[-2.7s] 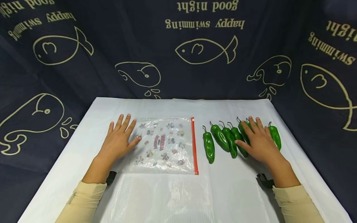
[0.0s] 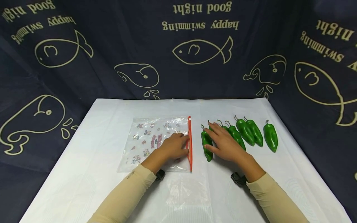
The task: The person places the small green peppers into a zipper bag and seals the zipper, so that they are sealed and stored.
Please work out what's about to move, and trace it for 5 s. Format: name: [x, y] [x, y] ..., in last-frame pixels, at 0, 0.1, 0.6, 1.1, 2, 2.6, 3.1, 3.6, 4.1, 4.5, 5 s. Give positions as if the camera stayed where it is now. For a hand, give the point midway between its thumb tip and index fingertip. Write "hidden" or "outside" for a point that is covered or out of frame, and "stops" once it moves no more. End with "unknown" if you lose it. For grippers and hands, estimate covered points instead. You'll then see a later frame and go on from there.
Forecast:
left hand: [189, 144] [188, 145] [186, 146] [186, 147] [186, 144] [175, 136] [172, 138] [168, 135] [171, 136] stops
right hand: [206, 138] [204, 139] [194, 142] [189, 144] [190, 146] [190, 145] [189, 146] [190, 145] [190, 145] [192, 139] [203, 132]

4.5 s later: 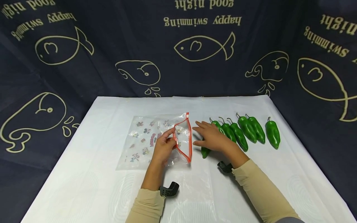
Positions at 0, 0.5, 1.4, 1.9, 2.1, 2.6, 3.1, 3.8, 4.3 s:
small green pepper: [206, 146] [206, 146] [206, 143] [206, 143] [205, 143] [205, 142] [206, 143] [201, 135] [197, 131]
right hand: [194, 136] [205, 130] [207, 134] [205, 135] [205, 135] [205, 134] [205, 134] [202, 128] [199, 125]

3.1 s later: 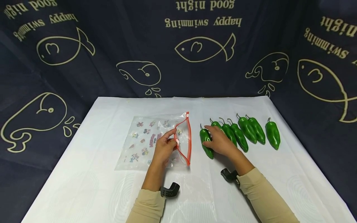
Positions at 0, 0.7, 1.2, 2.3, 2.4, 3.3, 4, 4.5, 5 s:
small green pepper: [206, 143] [202, 136] [197, 132] [190, 134] [190, 135] [187, 140] [185, 143] stops
right hand: [205, 134] [202, 129] [199, 125] [193, 128] [193, 129] [188, 133] [191, 134] [203, 125] [212, 124]

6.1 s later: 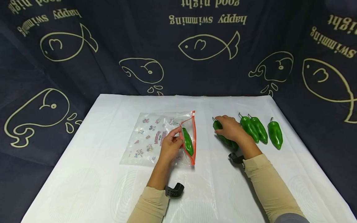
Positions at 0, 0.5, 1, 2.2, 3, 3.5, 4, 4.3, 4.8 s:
small green pepper: [221, 133] [220, 133] [216, 132] [204, 129] [195, 132] [191, 136] [191, 138] [189, 139] [188, 140]
right hand: [216, 125] [215, 125] [213, 125] [204, 120] [196, 123] [192, 128] [192, 130] [190, 131] [189, 132]

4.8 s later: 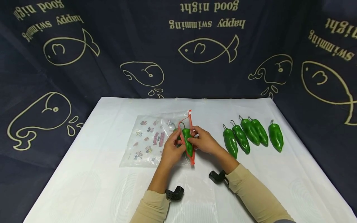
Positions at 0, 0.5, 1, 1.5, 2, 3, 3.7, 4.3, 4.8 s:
right hand: [189, 135] [189, 135] [189, 136] [194, 134] [214, 126] [231, 132] [229, 134] [227, 134] [225, 131]

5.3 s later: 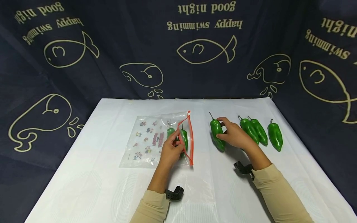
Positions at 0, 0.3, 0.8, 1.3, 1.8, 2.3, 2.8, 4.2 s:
small green pepper: [218, 134] [210, 132] [199, 131] [191, 133] [189, 139] [189, 141] [188, 141] [185, 142]
right hand: [218, 127] [211, 125] [200, 125] [193, 127] [190, 133] stops

